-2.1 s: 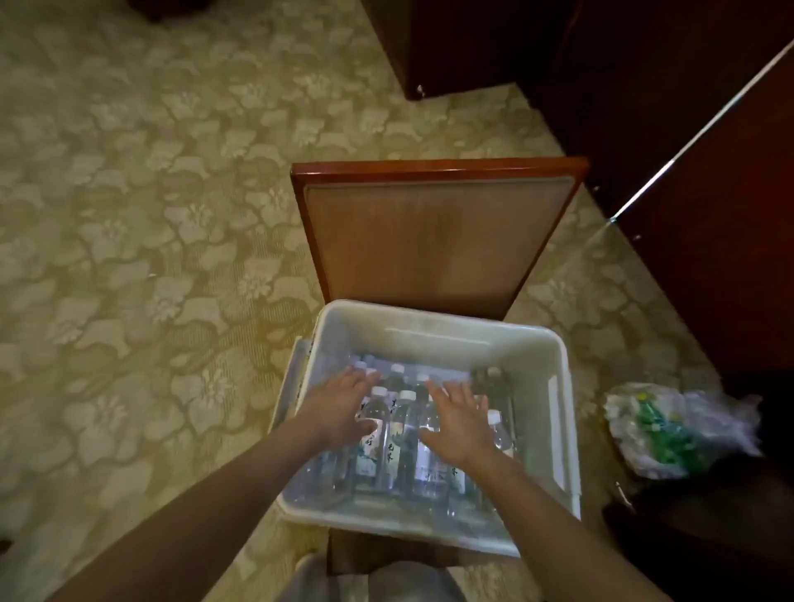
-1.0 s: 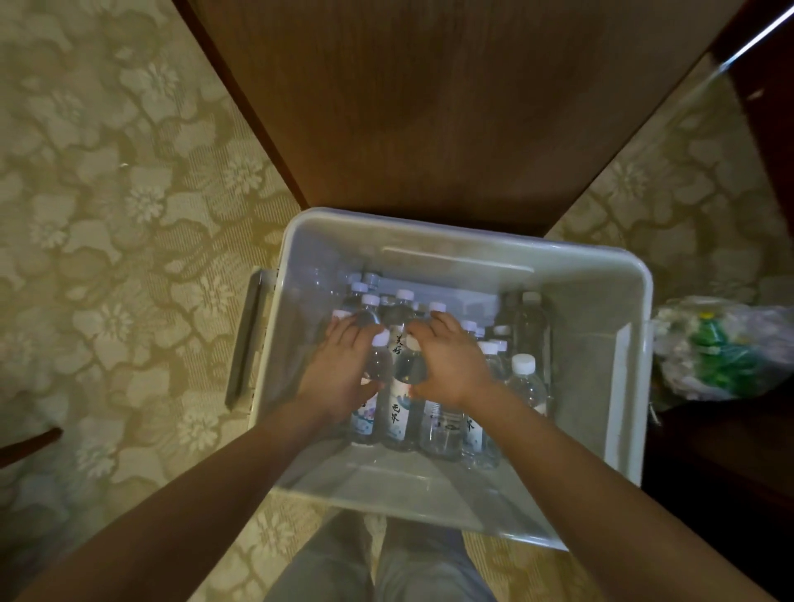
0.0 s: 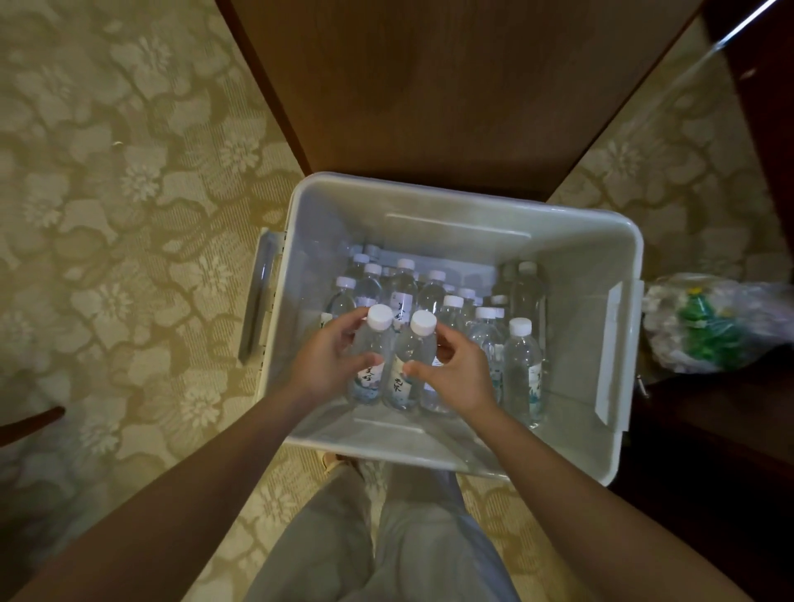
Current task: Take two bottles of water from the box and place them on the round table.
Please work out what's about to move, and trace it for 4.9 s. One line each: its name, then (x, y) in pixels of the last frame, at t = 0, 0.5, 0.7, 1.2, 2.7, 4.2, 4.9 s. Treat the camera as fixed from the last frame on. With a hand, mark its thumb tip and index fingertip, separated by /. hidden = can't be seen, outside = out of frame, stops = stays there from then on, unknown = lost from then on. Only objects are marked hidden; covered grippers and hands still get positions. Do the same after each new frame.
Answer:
water bottle with white cap and teal-pink calligraphy label: (371, 355) (295, 388) (138, 452) outside outside outside outside
water bottle with white cap and blue calligraphy label: (412, 361) (359, 382) (213, 450) outside outside outside outside
left hand: (383, 361)/(375, 311) (309, 379)/(293, 310) (162, 401)/(141, 329) outside outside outside outside
right hand: (403, 370)/(421, 327) (371, 374)/(384, 304) (252, 397)/(253, 315) outside outside outside outside

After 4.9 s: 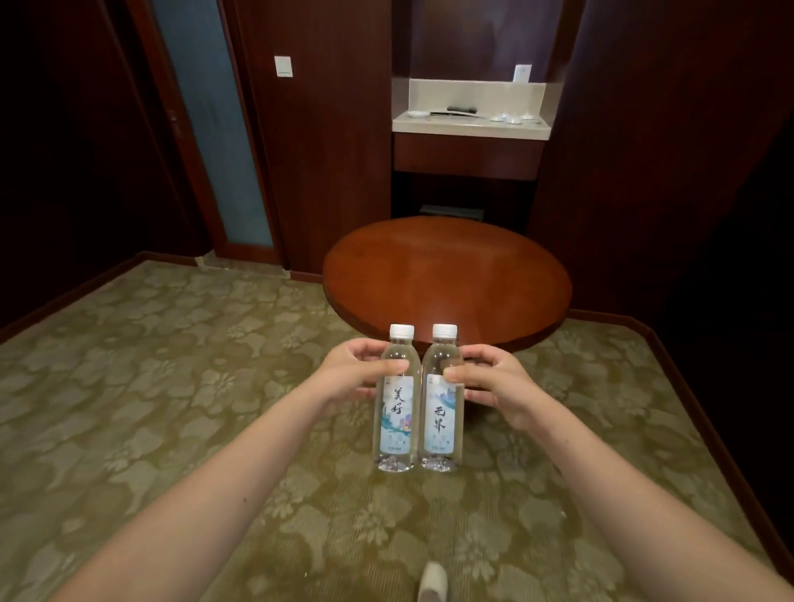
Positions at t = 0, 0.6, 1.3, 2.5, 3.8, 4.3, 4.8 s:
water bottle with white cap and teal-pink calligraphy label: (397, 400) (403, 234) (387, 194) (387, 207) (401, 209) hidden hidden
water bottle with white cap and blue calligraphy label: (440, 400) (425, 230) (401, 191) (399, 203) (414, 211) hidden hidden
left hand: (407, 367)/(397, 350) (406, 236)/(398, 233) (391, 217)/(386, 208) (390, 235)/(385, 223) (522, 297)/(540, 263) (670, 426)/(744, 395) outside
right hand: (444, 378)/(449, 357) (427, 248)/(430, 238) (407, 225)/(414, 213) (401, 242)/(409, 223) (547, 307)/(587, 282) (711, 470)/outside outside

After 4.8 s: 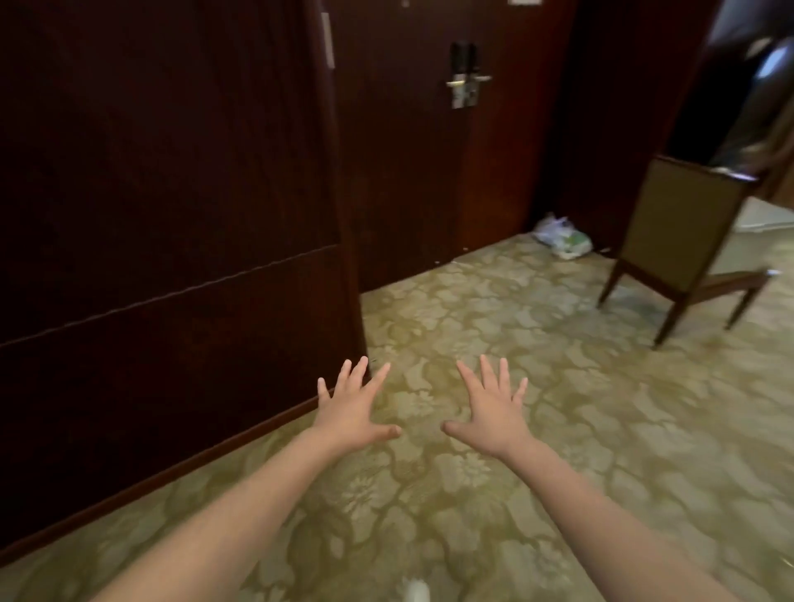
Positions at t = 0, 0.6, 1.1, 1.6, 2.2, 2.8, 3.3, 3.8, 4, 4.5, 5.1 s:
left hand: (405, 428)/(387, 359) (549, 343)/(552, 296) (670, 314)/(674, 272) (765, 279)/(767, 242) outside outside outside outside outside outside/(778, 168) (786, 184)/(762, 179)
right hand: (440, 420)/(459, 355) (582, 353)/(624, 318) (702, 323)/(746, 294) outside outside outside outside outside outside outside (786, 175)/(762, 166)

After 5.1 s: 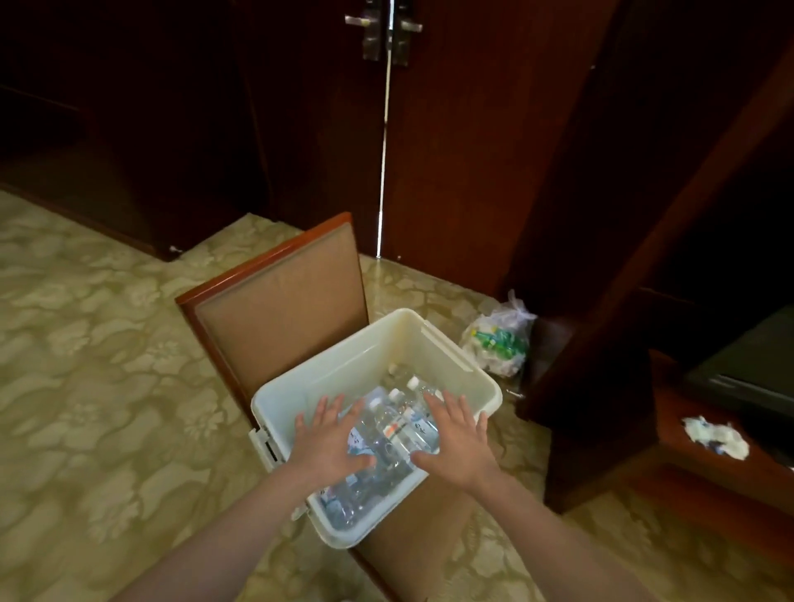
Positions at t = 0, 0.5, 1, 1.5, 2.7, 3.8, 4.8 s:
water bottle with white cap and orange-marked label: (397, 433) (397, 433) (397, 433) (399, 434) (396, 413) (116, 571) outside
water bottle with white cap and blue patterned label: hidden hidden (433, 388) (431, 402) (423, 387) (182, 502) outside
left hand: (376, 453)/(362, 393) (382, 432)/(357, 386) (402, 409)/(366, 387) (405, 415)/(371, 412) (406, 393)/(372, 396) (112, 553)/(5, 552) outside
right hand: (413, 448)/(427, 387) (409, 414)/(410, 366) (415, 399)/(407, 361) (431, 407)/(417, 385) (414, 393)/(404, 372) (142, 493)/(128, 461) outside

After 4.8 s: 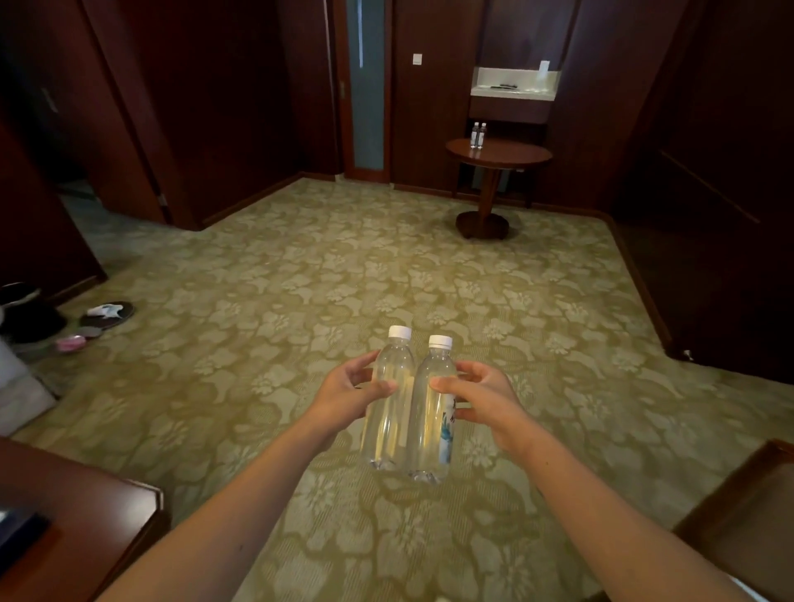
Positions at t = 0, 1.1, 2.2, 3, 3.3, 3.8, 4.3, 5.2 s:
water bottle with white cap and orange-marked label: (390, 401) (459, 200) (479, 148) (489, 130) (494, 129) (503, 118) (501, 118) (499, 129)
water bottle with white cap and blue patterned label: (433, 410) (478, 203) (491, 146) (499, 129) (503, 127) (513, 116) (509, 117) (506, 128)
left hand: (397, 386)/(383, 350) (465, 197)/(454, 186) (483, 147)/(476, 140) (492, 130)/(487, 125) (497, 129)/(492, 125) (506, 118)/(500, 114) (503, 121)/(501, 114) (499, 133)/(498, 126)
right hand: (428, 384)/(443, 363) (474, 198)/(484, 195) (489, 146)/(495, 143) (497, 129)/(502, 128) (502, 127)/(506, 126) (511, 116)/(514, 115) (508, 119)/(512, 117) (504, 132)/(509, 129)

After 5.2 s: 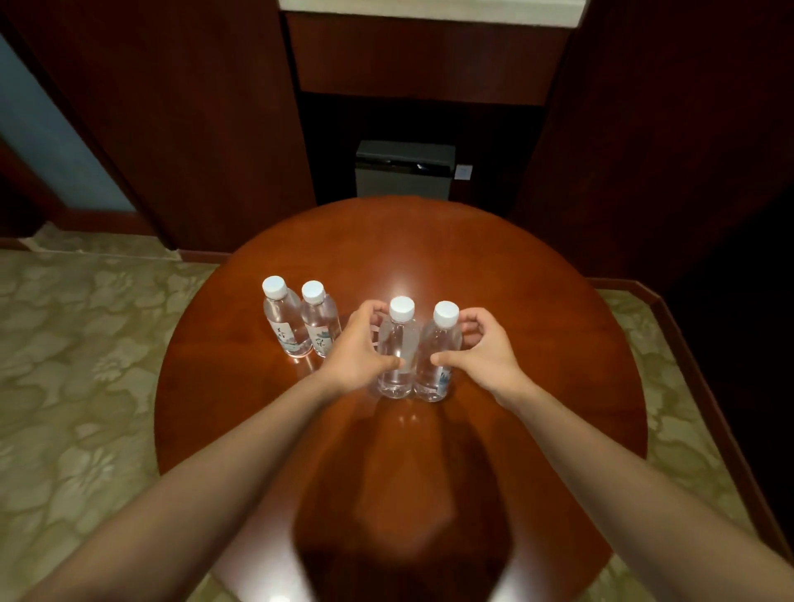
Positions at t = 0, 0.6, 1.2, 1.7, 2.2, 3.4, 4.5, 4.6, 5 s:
water bottle with white cap and orange-marked label: (398, 349) (402, 340) (404, 342) (397, 341) (383, 335) (355, 321) (354, 329) stops
water bottle with white cap and blue patterned label: (438, 353) (439, 343) (441, 346) (439, 346) (435, 346) (389, 321) stops
left hand: (404, 365)/(392, 309) (403, 357)/(399, 307) (420, 319)/(404, 302) (408, 322)/(411, 295) (387, 307)/(391, 286) (355, 299)/(369, 271) (343, 438)/(323, 364) (335, 453)/(310, 378) (313, 506)/(257, 441)
right hand: (433, 363)/(454, 324) (433, 358)/(453, 319) (446, 326)/(436, 297) (446, 322)/(438, 295) (439, 326)/(441, 323) (382, 303)/(394, 292) (382, 435)/(386, 364) (373, 452)/(377, 375) (353, 493)/(338, 408)

